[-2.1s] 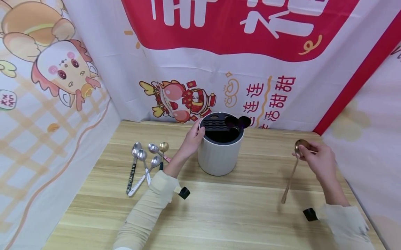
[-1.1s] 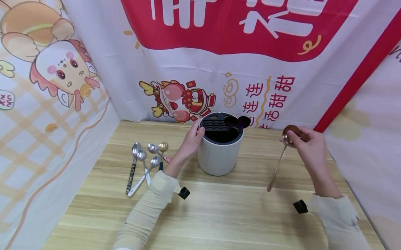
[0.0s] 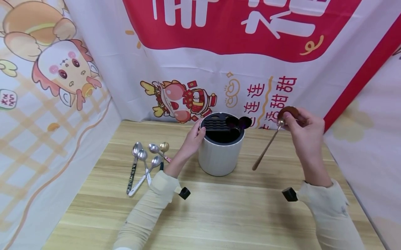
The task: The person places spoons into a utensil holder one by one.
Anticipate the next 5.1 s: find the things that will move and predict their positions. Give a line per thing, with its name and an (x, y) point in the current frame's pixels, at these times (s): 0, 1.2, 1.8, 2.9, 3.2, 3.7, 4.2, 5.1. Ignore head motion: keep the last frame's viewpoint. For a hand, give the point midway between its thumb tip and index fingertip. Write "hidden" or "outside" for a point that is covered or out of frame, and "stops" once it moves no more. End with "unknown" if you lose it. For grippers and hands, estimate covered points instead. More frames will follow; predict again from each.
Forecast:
copper long-handled spoon: (274, 135) (259, 115) (247, 122) (244, 126) stops
left hand: (203, 122) (203, 122) (203, 122) (203, 122) (203, 122) (203, 121) (201, 121) (178, 143)
right hand: (280, 111) (271, 89) (251, 105) (252, 116) (254, 120) (243, 127) (238, 129) (239, 126)

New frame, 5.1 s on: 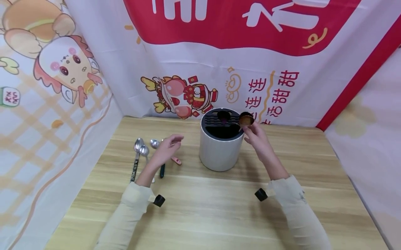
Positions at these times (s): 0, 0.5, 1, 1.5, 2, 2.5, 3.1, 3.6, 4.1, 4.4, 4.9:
pink-handled spoon: (174, 158) (174, 158) (174, 158) (170, 148) (173, 146) (174, 138) (175, 135) (186, 130) (192, 124) (200, 120) (205, 114)
left hand: (179, 139) (159, 142) (151, 141) (153, 142) (154, 143) (155, 137) (156, 134) (158, 131) (159, 126) (160, 124) (161, 120)

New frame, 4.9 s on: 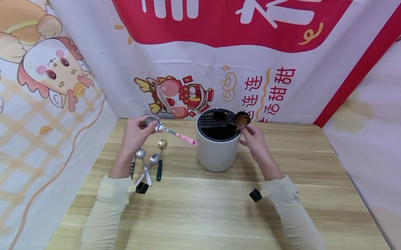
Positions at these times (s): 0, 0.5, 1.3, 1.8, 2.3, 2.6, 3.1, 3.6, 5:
pink-handled spoon: (172, 132) (172, 126) (181, 120) (188, 119) (197, 122) (200, 126) (202, 123) (207, 123) hidden
left hand: (156, 121) (156, 116) (164, 108) (173, 105) (187, 108) (192, 111) (198, 116) (200, 120) (171, 131)

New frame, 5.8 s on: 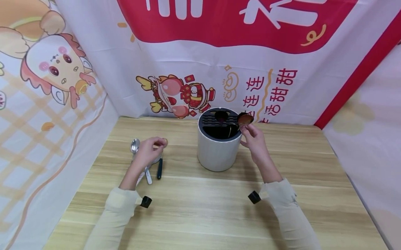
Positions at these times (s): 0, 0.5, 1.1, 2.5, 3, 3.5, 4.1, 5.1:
silver spoon with white patterned handle: (142, 176) (142, 176) (144, 174) (153, 171) (161, 166) (164, 162) (173, 153) (188, 131)
left hand: (162, 145) (157, 151) (155, 156) (158, 147) (160, 143) (162, 139) (165, 131) (174, 110)

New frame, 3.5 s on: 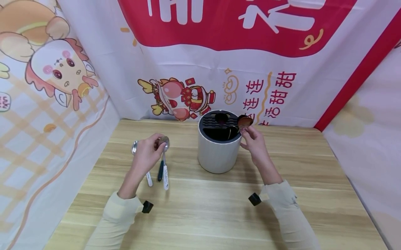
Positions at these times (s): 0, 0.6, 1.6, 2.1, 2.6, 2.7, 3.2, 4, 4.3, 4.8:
silver spoon with white patterned handle: (165, 163) (173, 155) (188, 133) (191, 124) (196, 116) (197, 117) (205, 123) (209, 126) (209, 126) hidden
left hand: (163, 141) (166, 133) (174, 112) (177, 103) (182, 95) (183, 96) (199, 108) (201, 119) (194, 123) (181, 131)

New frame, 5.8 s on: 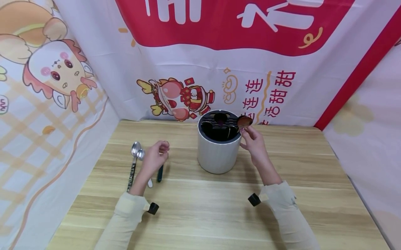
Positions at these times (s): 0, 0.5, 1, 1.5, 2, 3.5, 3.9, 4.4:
gold spoon with dark green handle: (160, 171) (160, 171) (163, 162) (164, 161) (167, 157) (175, 151) (180, 150) (196, 141)
left hand: (165, 150) (163, 155) (161, 161) (162, 164) (165, 159) (173, 146) (177, 143) (186, 136)

